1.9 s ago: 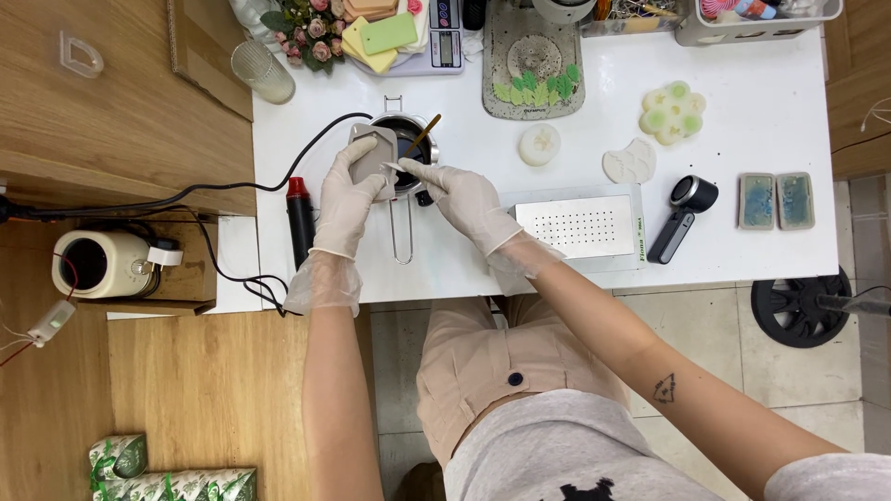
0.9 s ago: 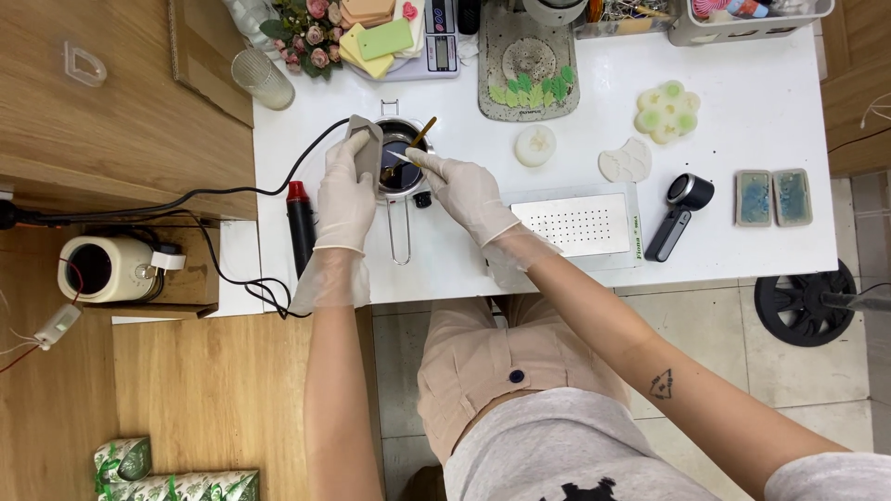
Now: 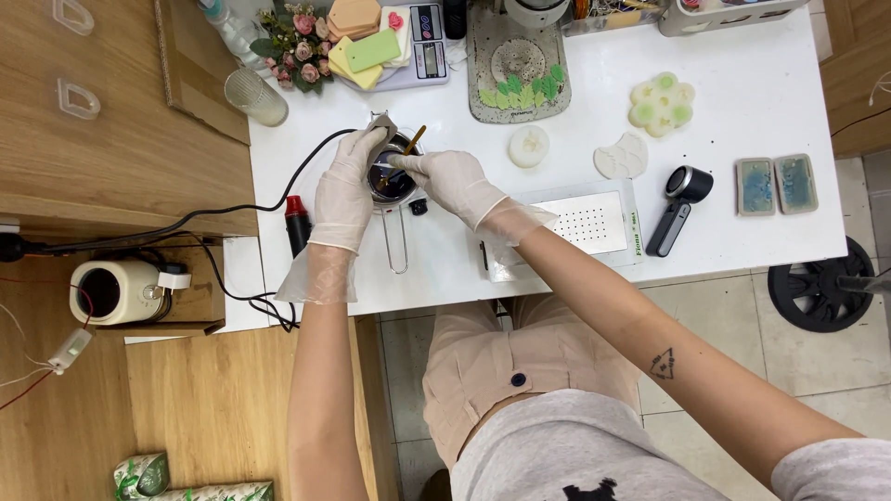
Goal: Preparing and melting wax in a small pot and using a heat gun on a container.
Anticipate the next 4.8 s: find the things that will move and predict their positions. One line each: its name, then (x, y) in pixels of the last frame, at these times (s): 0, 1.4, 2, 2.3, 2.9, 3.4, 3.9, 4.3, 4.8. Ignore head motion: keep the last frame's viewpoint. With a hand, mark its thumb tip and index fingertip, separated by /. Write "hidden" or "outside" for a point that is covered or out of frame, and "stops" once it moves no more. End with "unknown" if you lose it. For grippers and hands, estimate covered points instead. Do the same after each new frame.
grey hexagonal silicone mold: (379, 136) (349, 152) (354, 159) (352, 156) (355, 157) (350, 166) (408, 213) (384, 180) (379, 177)
yellow-handled palette knife: (397, 167) (396, 172) (403, 166) (393, 171) (405, 156) (411, 155) (446, 142) (419, 179) (407, 180)
left hand: (367, 162)/(381, 131) (363, 169)/(342, 133) (366, 178)/(347, 141) (366, 172)/(345, 139) (367, 177)/(349, 141) (359, 187)/(343, 151) (396, 217)/(405, 184) (379, 192)/(391, 171) (366, 183)/(376, 167)
right hand: (410, 175)/(393, 162) (407, 182)/(393, 160) (411, 174)/(398, 157) (406, 180)/(391, 158) (413, 168)/(400, 148) (419, 163)/(410, 149) (459, 144)/(444, 153) (435, 188)/(422, 168) (422, 194)/(408, 171)

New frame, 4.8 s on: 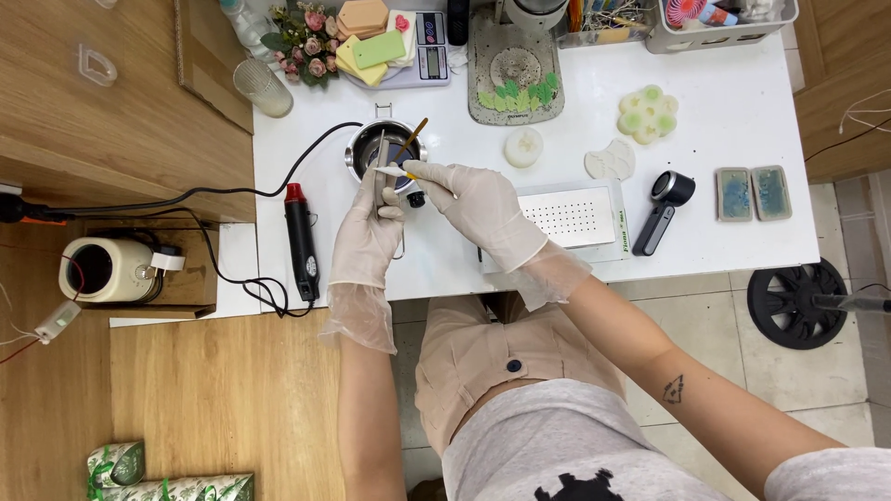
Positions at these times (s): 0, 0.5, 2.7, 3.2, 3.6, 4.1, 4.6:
grey hexagonal silicone mold: (381, 170) (374, 178) (547, 218) stops
yellow-handled palette knife: (408, 174) (402, 162) (477, 128) (448, 149) (436, 154) (450, 163) (434, 178)
right hand: (423, 188)/(410, 165) (412, 172)/(403, 154) (483, 137)/(471, 125) (456, 153)/(442, 138) (445, 158)/(434, 150) (456, 168)/(440, 157) (445, 184)/(432, 168)

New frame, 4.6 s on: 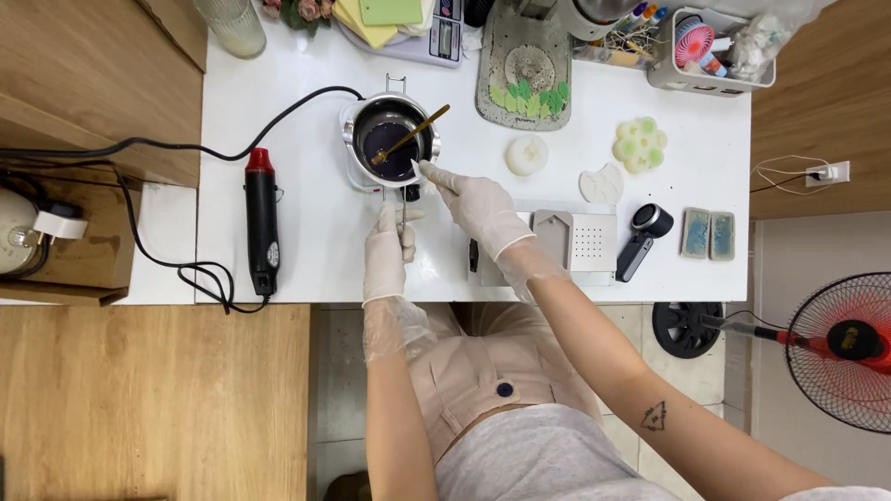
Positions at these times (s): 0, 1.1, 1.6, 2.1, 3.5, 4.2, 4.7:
yellow-handled palette knife: (426, 177) (442, 160) (405, 184) (424, 190) (416, 160) (420, 162) (401, 165)
right hand: (438, 186)/(424, 165) (451, 178)/(439, 147) (439, 207)/(408, 166) (453, 210)/(423, 173) (434, 155)/(418, 153) (423, 165)/(415, 161) (409, 172)/(399, 165)

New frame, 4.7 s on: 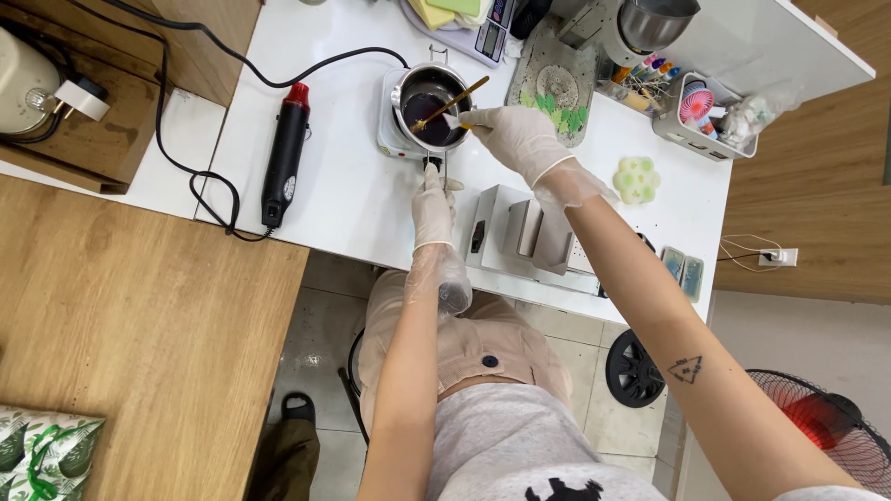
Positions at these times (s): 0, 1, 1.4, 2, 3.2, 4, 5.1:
yellow-handled palette knife: (466, 125) (474, 126) (483, 114) (494, 131) (466, 153) (464, 126) (468, 138)
right hand: (473, 133)/(462, 126) (484, 123)/(482, 124) (488, 124)/(478, 115) (497, 138)/(488, 121) (476, 157)/(463, 138) (475, 136)/(461, 125) (475, 145)/(462, 130)

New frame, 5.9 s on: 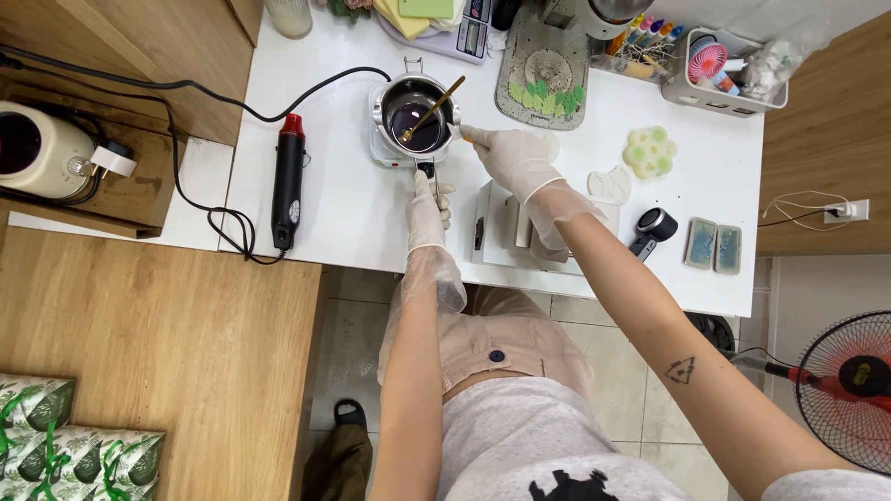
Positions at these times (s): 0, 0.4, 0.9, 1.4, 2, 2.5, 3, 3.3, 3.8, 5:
yellow-handled palette knife: (469, 138) (458, 121) (453, 144) (447, 141) (456, 149) (466, 151) (446, 151) (449, 148) (452, 149) (456, 137)
right hand: (473, 142)/(461, 129) (464, 128)/(453, 117) (462, 146)/(450, 131) (467, 158)/(446, 129) (490, 172)/(455, 134) (484, 165)/(464, 140) (457, 159)/(438, 141) (467, 163)/(443, 137) (487, 169)/(446, 130) (464, 146)/(450, 126)

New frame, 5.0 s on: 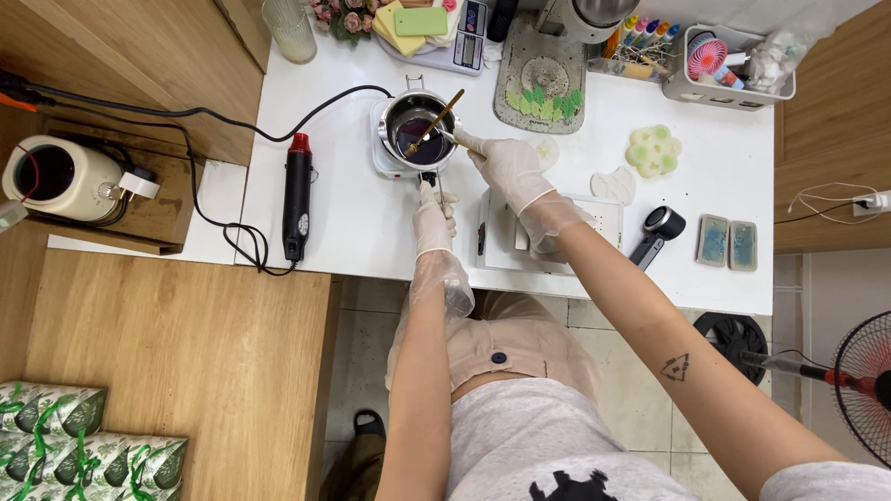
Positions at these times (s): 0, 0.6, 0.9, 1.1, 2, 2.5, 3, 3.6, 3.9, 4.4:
yellow-handled palette knife: (462, 145) (472, 145) (478, 152) (481, 143) (515, 158) (465, 149) (486, 169) (463, 157) (466, 166) (459, 157)
right hand: (471, 154)/(456, 135) (492, 153)/(466, 130) (491, 157)/(473, 140) (486, 149)/(473, 130) (524, 161)/(497, 176) (475, 159)/(463, 139) (498, 176)/(487, 158) (472, 170)/(462, 149) (479, 177)/(465, 153) (476, 172)/(460, 142)

